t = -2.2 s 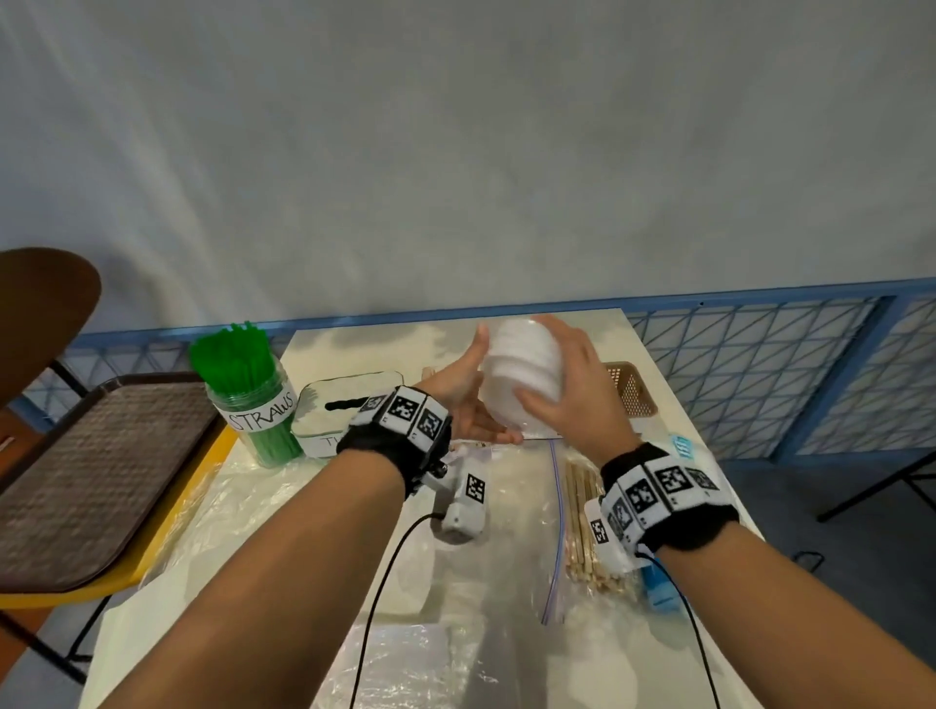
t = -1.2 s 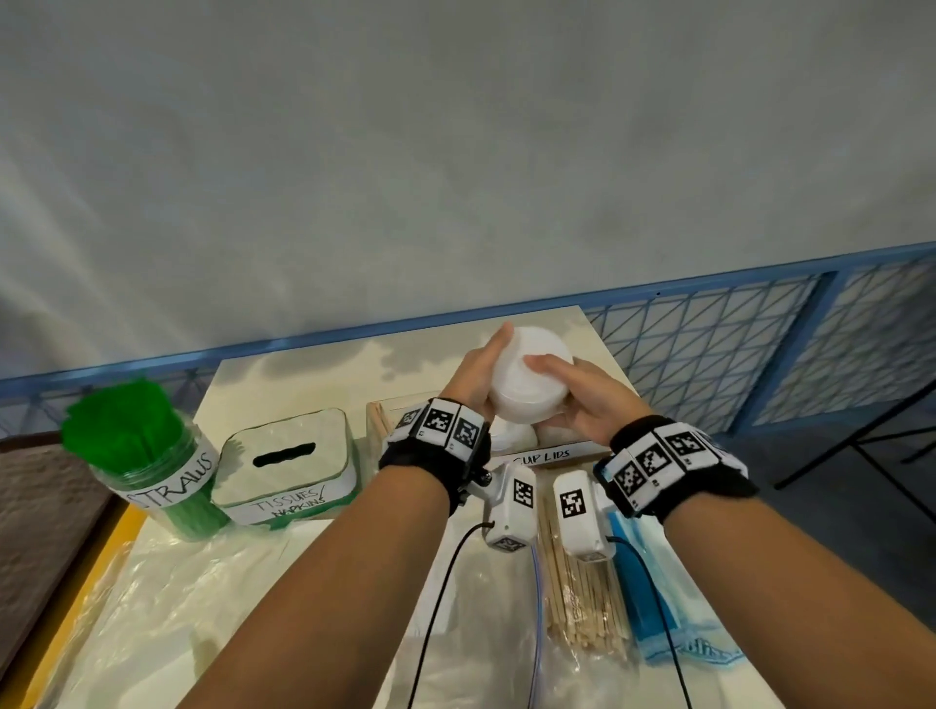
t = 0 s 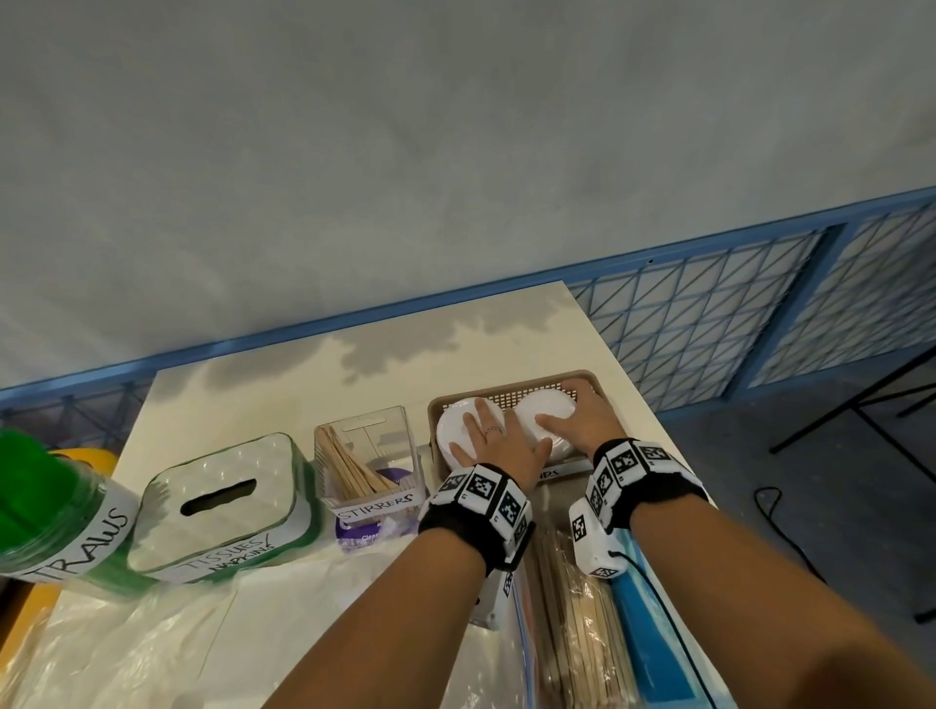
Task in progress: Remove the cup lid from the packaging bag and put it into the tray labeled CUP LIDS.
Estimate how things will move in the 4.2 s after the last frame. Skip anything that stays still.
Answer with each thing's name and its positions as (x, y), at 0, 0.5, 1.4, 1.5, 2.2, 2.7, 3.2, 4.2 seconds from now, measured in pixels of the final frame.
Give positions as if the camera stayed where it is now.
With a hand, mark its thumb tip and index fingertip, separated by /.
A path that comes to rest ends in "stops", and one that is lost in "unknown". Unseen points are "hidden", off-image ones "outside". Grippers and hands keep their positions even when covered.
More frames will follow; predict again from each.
empty clear zip bag with white label: (490, 665) (490, 665) (393, 628) (363, 616) (262, 677) (196, 648) outside (147, 701)
left hand: (544, 438)/(508, 405) (546, 424)/(509, 395) (277, 580)/(245, 572) (230, 583)/(218, 585) (183, 595)/(192, 573) outside outside outside
right hand: (539, 416)/(563, 383) (559, 385)/(568, 370) (409, 602)/(404, 521) (393, 597)/(378, 515) (222, 546)/(241, 507) (309, 507)/(279, 496) (320, 580)/(290, 606) outside/(312, 680)

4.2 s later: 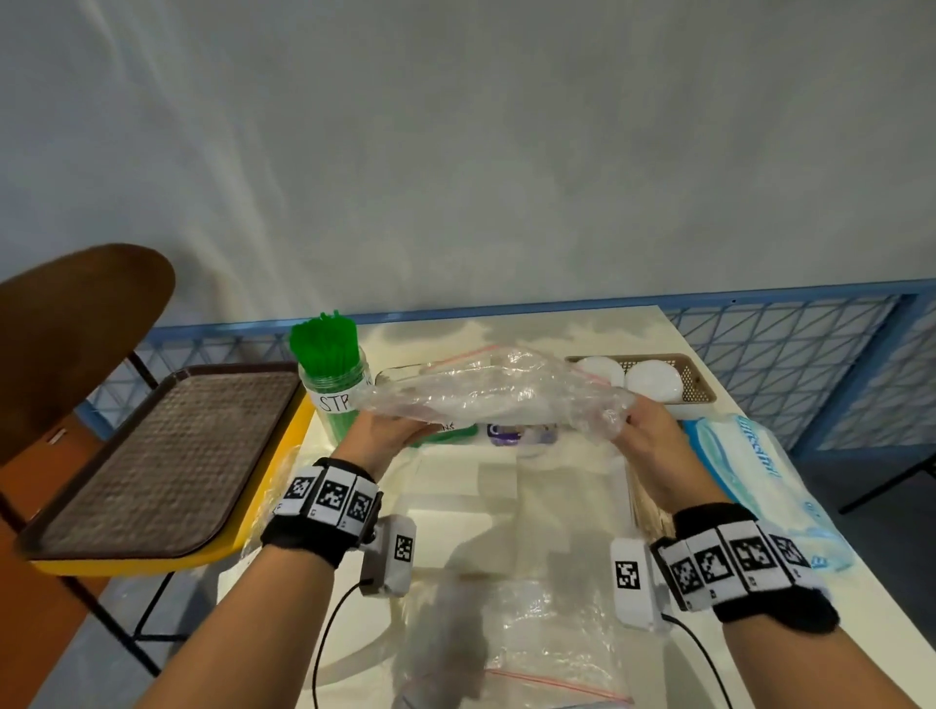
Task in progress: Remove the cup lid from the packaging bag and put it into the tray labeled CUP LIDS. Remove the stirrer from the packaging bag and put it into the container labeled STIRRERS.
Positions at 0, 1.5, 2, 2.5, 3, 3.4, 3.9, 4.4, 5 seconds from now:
empty clear zip bag with white label: (497, 392) (522, 624) (521, 624) (522, 624) (515, 620) (520, 623) (537, 668) stops
clear zip bag of wooden stirrers: (648, 515) (648, 515) (648, 515) (648, 515) (648, 515) (648, 515) (648, 515) (660, 480) (619, 446)
left hand: (443, 407)/(447, 392) (537, 688)/(520, 588) (545, 658)/(512, 590) (504, 678)/(486, 597) (504, 657)/(475, 577) (490, 683)/(470, 594) (571, 519)/(549, 505) (659, 497)/(632, 503) (658, 429)/(617, 474)
right hand: (582, 398)/(572, 400) (527, 646)/(529, 573) (536, 636)/(544, 578) (552, 636)/(564, 596) (527, 634)/(532, 581) (563, 652)/(570, 568) (589, 548)/(595, 506) (664, 510)/(701, 493) (607, 486)/(635, 465)

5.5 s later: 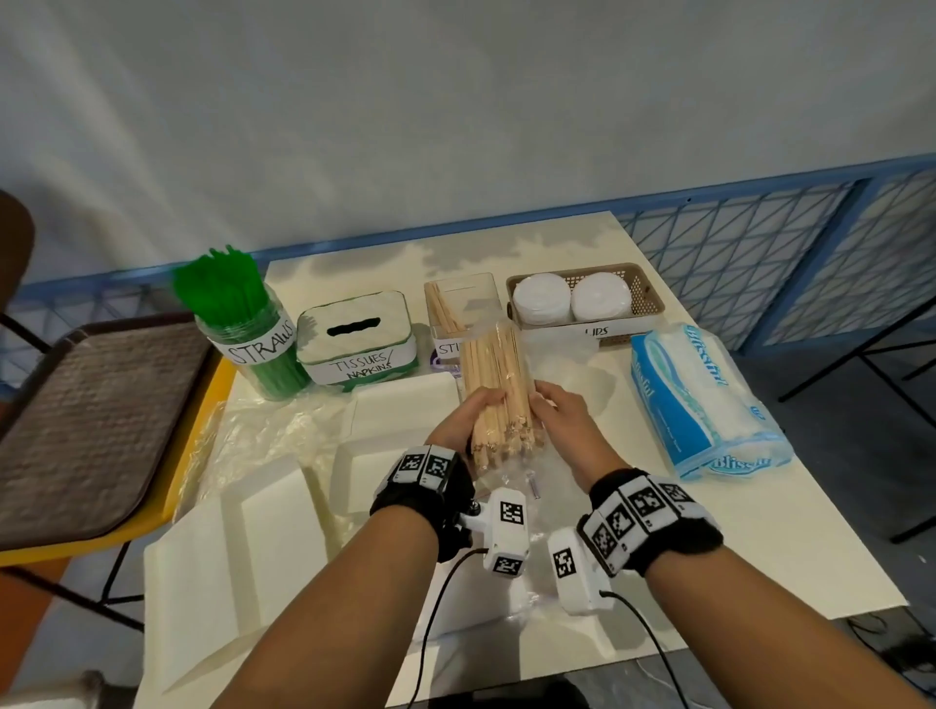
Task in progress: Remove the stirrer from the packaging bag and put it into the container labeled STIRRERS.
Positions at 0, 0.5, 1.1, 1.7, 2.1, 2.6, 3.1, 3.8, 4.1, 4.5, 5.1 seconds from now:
clear zip bag of wooden stirrers: (499, 395) (496, 387) (473, 406) (474, 412) (490, 424) (532, 453) (543, 460) (523, 446) (518, 445) (514, 460) (523, 476)
left hand: (504, 395)/(522, 399) (495, 386)/(522, 387) (446, 365)/(501, 392) (484, 385)/(480, 395) (497, 406)/(484, 411) (533, 432)/(505, 453) (548, 383)/(526, 395) (521, 366)/(517, 378) (500, 378)/(509, 383) (474, 376)/(459, 381) (473, 384)/(471, 385)
right hand: (520, 387)/(522, 378) (537, 374)/(519, 370) (495, 387)/(498, 389) (484, 378)/(499, 360) (556, 359)/(559, 372) (544, 401)/(568, 402) (550, 386)/(529, 395) (523, 367)/(527, 379) (534, 360)/(529, 372) (585, 348)/(595, 344) (520, 436)/(522, 452)

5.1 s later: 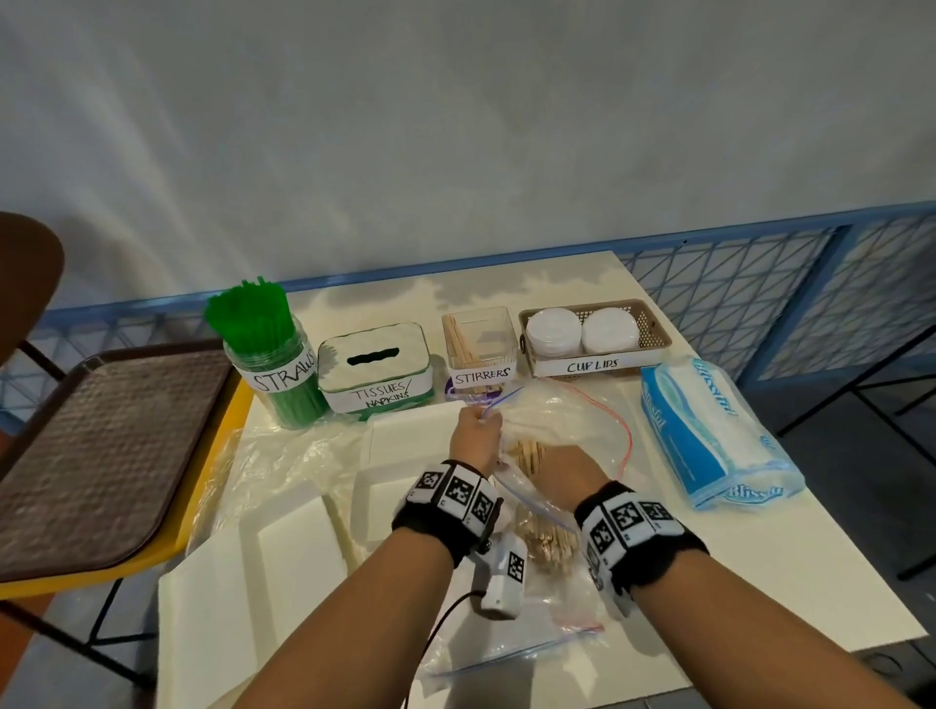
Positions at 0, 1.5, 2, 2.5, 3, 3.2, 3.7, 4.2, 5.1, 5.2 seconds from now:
clear zip bag of wooden stirrers: (544, 504) (534, 503) (523, 506) (538, 514) stops
bundle of wooden stirrers: (528, 460) (536, 427) (556, 379) (502, 281) (466, 326) (467, 324) (491, 264) (481, 311) (460, 328) (462, 325)
left hand: (495, 413)/(491, 414) (486, 413)/(513, 381) (500, 427)/(513, 402) (455, 335)/(505, 364) (456, 344)/(491, 345) (453, 336)/(487, 335) (442, 299)/(440, 292) (460, 340)/(459, 307) (467, 369)/(448, 323) (465, 370)/(446, 327)
right hand: (540, 464)/(542, 480) (520, 452)/(517, 436) (532, 365)/(535, 360) (470, 266)/(475, 250) (434, 326)/(442, 305) (435, 332)/(440, 315) (466, 263)/(476, 253) (465, 316)/(472, 304) (460, 357)/(464, 356) (460, 353)/(463, 352)

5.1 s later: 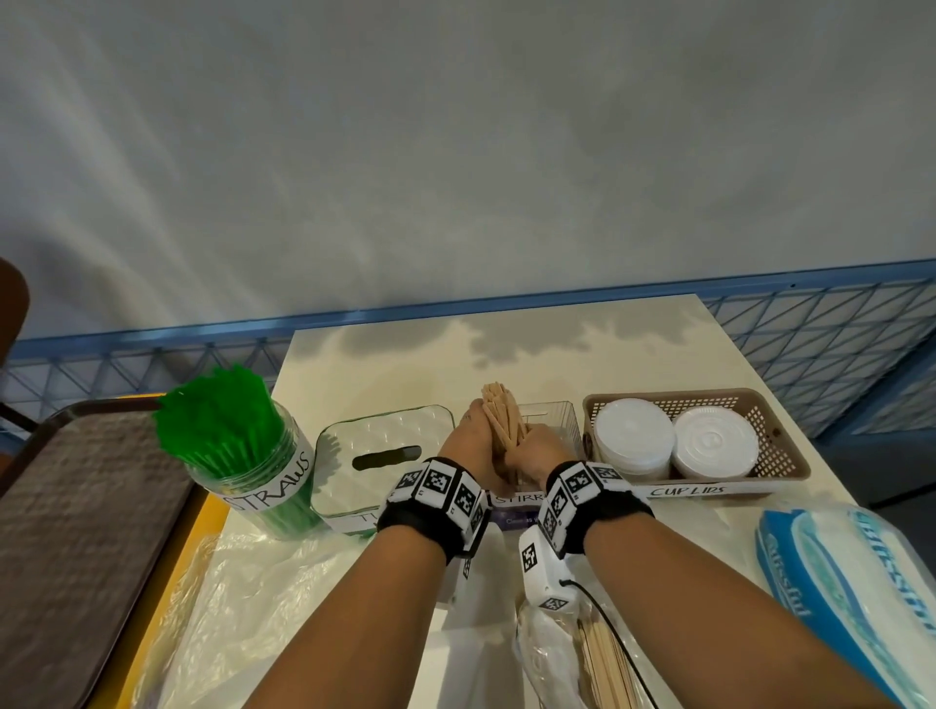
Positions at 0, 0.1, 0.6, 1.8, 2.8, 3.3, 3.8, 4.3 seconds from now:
bundle of wooden stirrers: (505, 424) (507, 419) (504, 419) (519, 437) (510, 436) (512, 437) stops
left hand: (512, 487)/(488, 412) (509, 488)/(485, 417) (518, 490)/(479, 391) (515, 413)/(523, 367) (493, 422)/(491, 372) (501, 416)/(495, 383) (516, 419)/(497, 375) (517, 405)/(487, 365)
right hand: (503, 466)/(508, 464) (502, 461)/(507, 458) (502, 474)/(509, 462) (502, 465)/(511, 443) (518, 451)/(519, 436) (504, 474)/(519, 437) (508, 467)/(526, 435) (530, 449)/(524, 433)

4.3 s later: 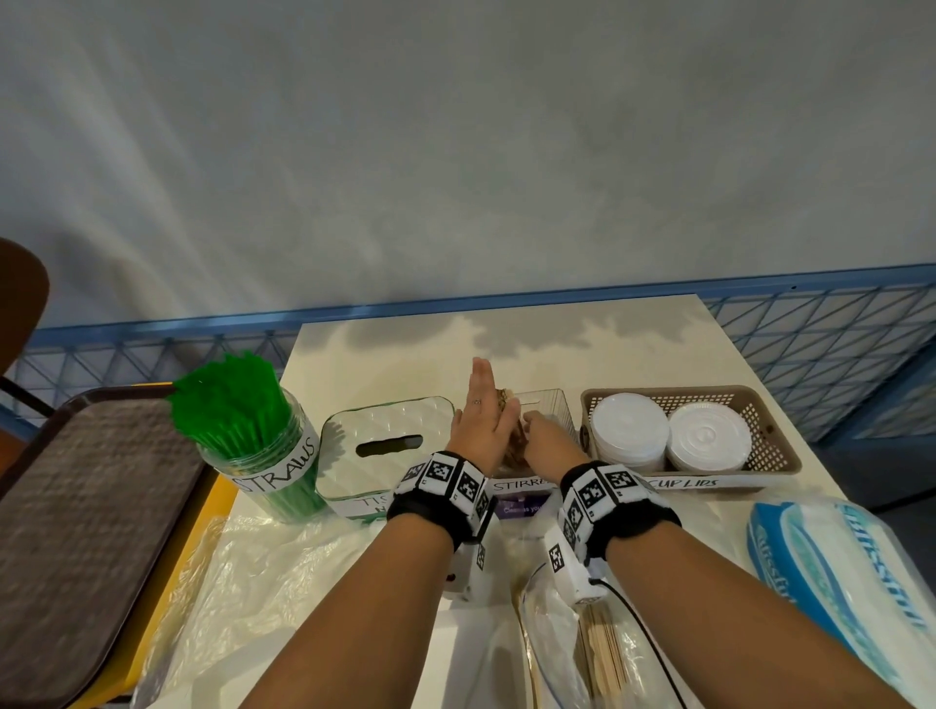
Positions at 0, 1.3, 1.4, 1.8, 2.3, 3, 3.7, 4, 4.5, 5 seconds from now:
clear zip bag of wooden stirrers: (597, 643) (582, 687) (578, 686) (569, 678) (574, 670) (572, 658) (573, 628) (567, 630) (569, 620) (569, 620)
bundle of wooden stirrers: (515, 434) (509, 456) stops
bundle of wooden stirrers: hidden (575, 632) (574, 631) (574, 629) (579, 619) (583, 625) (635, 596) (675, 538) (585, 504) (572, 454)
left hand: (516, 397)/(488, 358) (545, 623)/(523, 608) (540, 621)/(519, 600) (529, 615)/(512, 592) (527, 603)/(556, 577) (535, 597)/(560, 546) (520, 613)/(552, 558) (529, 564)/(539, 552) (550, 507)/(600, 533) (545, 460)/(586, 484)
right hand: (528, 441)/(523, 426) (560, 657)/(587, 634) (563, 665)/(580, 660) (554, 656)/(582, 669) (559, 637)/(573, 613) (554, 658)/(554, 635) (630, 533)/(625, 551) (690, 467)/(686, 480) (551, 478)/(562, 466) (541, 433)/(541, 443)

